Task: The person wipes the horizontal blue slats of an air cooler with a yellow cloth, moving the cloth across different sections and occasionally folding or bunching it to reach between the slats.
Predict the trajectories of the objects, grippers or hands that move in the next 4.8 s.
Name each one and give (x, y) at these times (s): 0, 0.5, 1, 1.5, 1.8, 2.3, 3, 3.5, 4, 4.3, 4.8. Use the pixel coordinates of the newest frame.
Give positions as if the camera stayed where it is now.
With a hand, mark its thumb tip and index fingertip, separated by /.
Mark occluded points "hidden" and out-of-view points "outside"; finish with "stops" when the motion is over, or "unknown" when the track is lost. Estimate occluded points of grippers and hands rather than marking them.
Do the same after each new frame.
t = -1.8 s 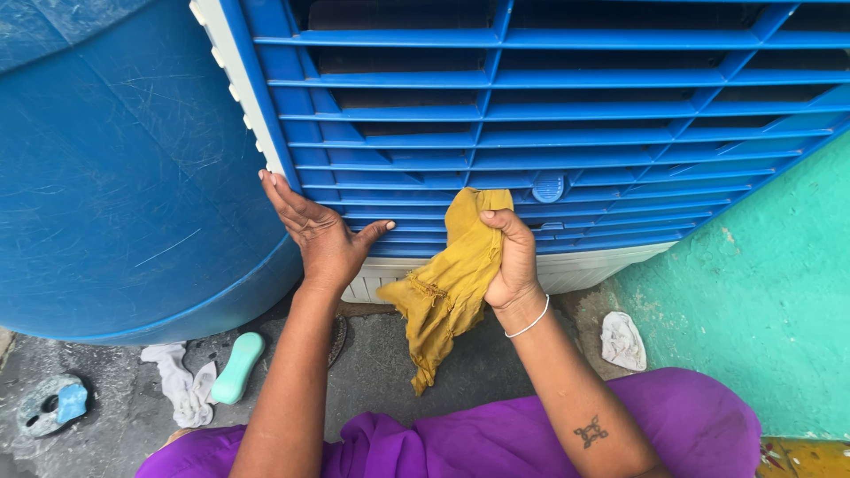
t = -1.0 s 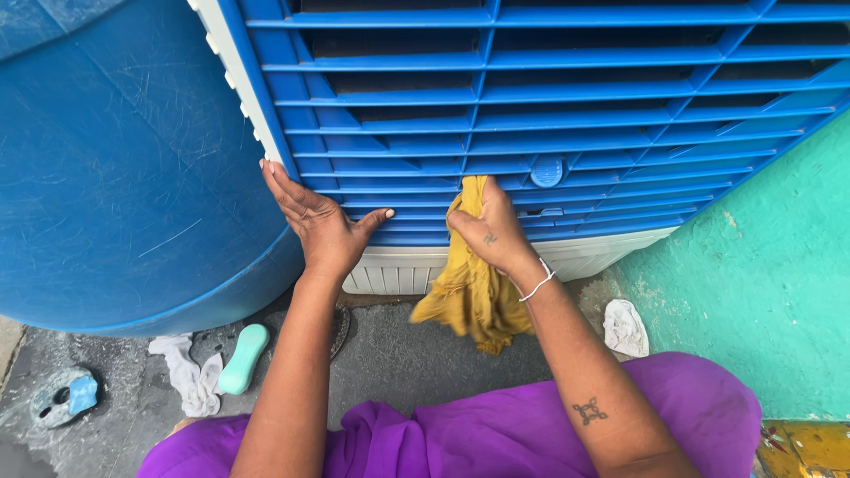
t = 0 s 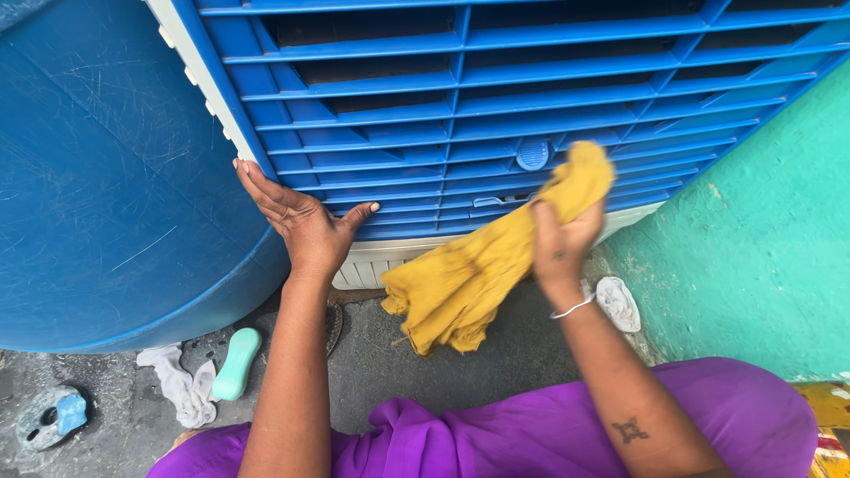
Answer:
yellow cloth: (483, 266) (526, 262) (525, 262) (542, 276) (513, 239) (547, 271) (517, 281) (539, 270) (542, 265) (524, 272) (552, 261)
right hand: (536, 203)/(563, 161) (537, 207)/(559, 178) (539, 194)/(584, 151) (578, 192)/(602, 169) (523, 203)/(545, 164) (577, 198)/(604, 167) (539, 220)/(562, 184) (571, 202)/(600, 164) (562, 200)/(602, 159) (546, 211)/(566, 172) (574, 193)/(593, 162)

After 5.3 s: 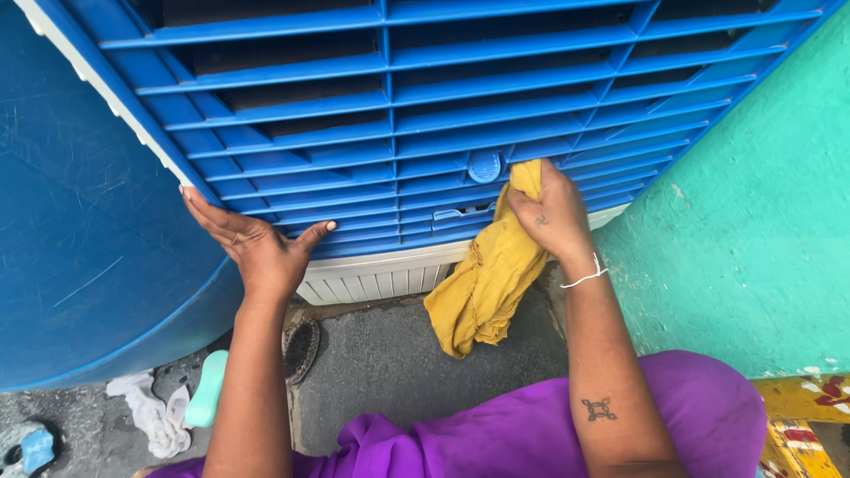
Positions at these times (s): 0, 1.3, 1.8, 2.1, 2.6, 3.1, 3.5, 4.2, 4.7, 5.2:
yellow cloth: (497, 266) (513, 270) (514, 288) (555, 260) (538, 260) (542, 257) (543, 257) (549, 259) (562, 264) (546, 256)
right hand: (517, 191)/(524, 168) (525, 209)/(549, 170) (564, 197)/(599, 156) (574, 177)/(617, 130) (558, 184)/(582, 145) (560, 189)/(583, 158) (561, 176)/(591, 148) (565, 185)/(595, 165) (602, 164)/(616, 156) (576, 186)/(606, 152)

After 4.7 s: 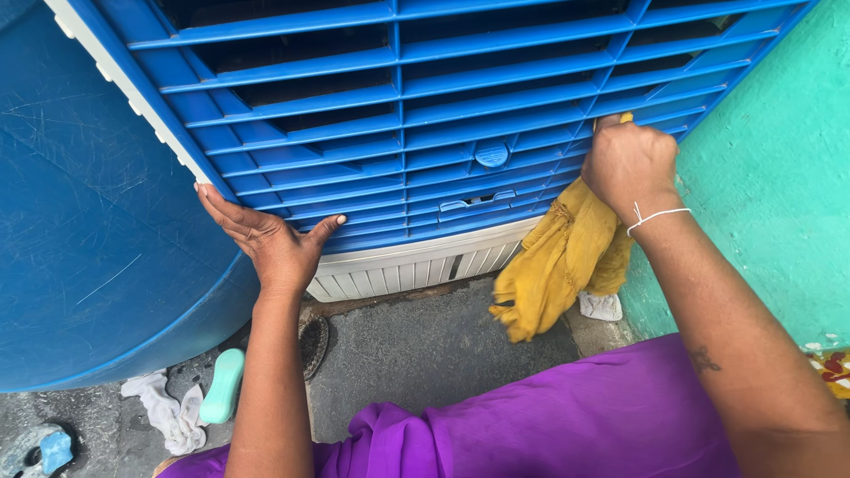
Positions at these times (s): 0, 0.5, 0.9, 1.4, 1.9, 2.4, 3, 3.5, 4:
yellow cloth: (564, 247) (549, 240) (566, 247) (538, 246) (553, 229) (539, 239) (527, 247) (502, 244) (501, 246)
right hand: (599, 147)/(612, 139) (574, 169)/(602, 134) (600, 147)/(609, 145) (564, 163)/(578, 130) (567, 153)/(571, 134) (565, 161)/(586, 139) (536, 168)/(563, 136) (521, 179)/(527, 147) (507, 181)/(517, 157)

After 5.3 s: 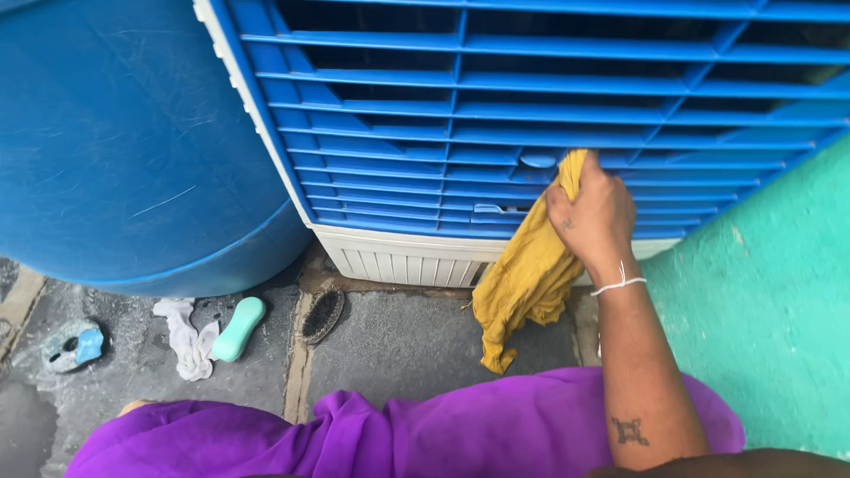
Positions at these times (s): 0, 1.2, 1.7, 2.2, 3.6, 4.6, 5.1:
yellow cloth: (531, 263) (516, 259) (531, 248) (512, 247) (509, 245) (541, 246) (481, 292)
left hand: outside/(633, 373) (469, 221)/(437, 179) (349, 132)/(235, 62) (355, 164)/(235, 82) (376, 177)/(242, 111) (373, 175)/(245, 108) (368, 176)/(243, 111)
right hand: (555, 185)/(585, 151) (544, 186)/(564, 160) (569, 177)/(595, 150) (546, 171)/(575, 135) (558, 166)/(585, 132) (602, 171)/(627, 143) (507, 279)/(508, 250)

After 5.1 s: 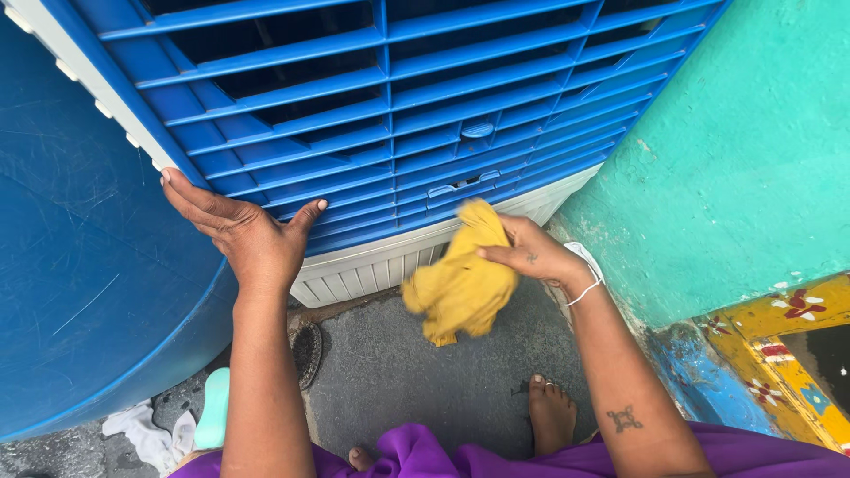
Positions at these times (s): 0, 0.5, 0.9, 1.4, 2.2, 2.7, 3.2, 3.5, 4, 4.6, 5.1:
yellow cloth: (464, 276) (576, 179) (615, 118) (561, 145) (537, 170) (614, 155) (539, 210) (573, 246) (580, 181) (604, 184) (543, 183)
left hand: (318, 206)/(167, 184) (318, 205)/(166, 181) (323, 193)/(215, 151) (325, 173)/(268, 113) (322, 161)/(267, 129) (324, 158)/(265, 125) (319, 157)/(257, 115) (319, 158)/(257, 114) (324, 162)/(260, 119) (320, 159)/(254, 118) (319, 157)/(254, 116)
right hand: (482, 255)/(473, 229) (607, 150)/(628, 107) (661, 66)/(666, 48) (516, 125)/(517, 117) (492, 161)/(496, 148) (628, 101)/(636, 106) (575, 176)/(553, 164) (607, 142)/(600, 138) (542, 148)/(570, 133) (629, 122)/(647, 105) (572, 162)/(621, 155)

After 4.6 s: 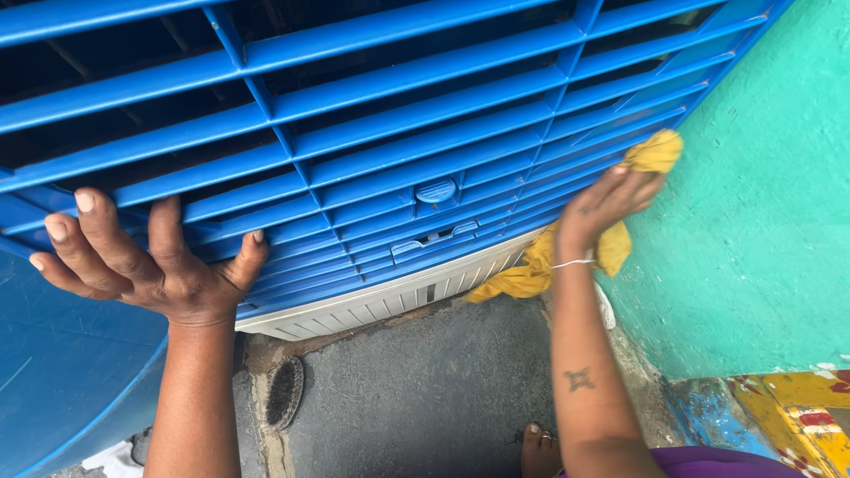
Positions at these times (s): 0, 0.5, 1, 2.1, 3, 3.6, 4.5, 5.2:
yellow cloth: (591, 239) (518, 242) (582, 196) (497, 248) (517, 267) (562, 212) (477, 276) (599, 207)
right hand: (618, 171)/(640, 149) (551, 219)/(606, 212) (604, 183)/(631, 161) (499, 250)/(526, 219) (533, 235)/(564, 209) (524, 207)/(569, 185) (437, 256)/(453, 226) (560, 184)/(594, 166)

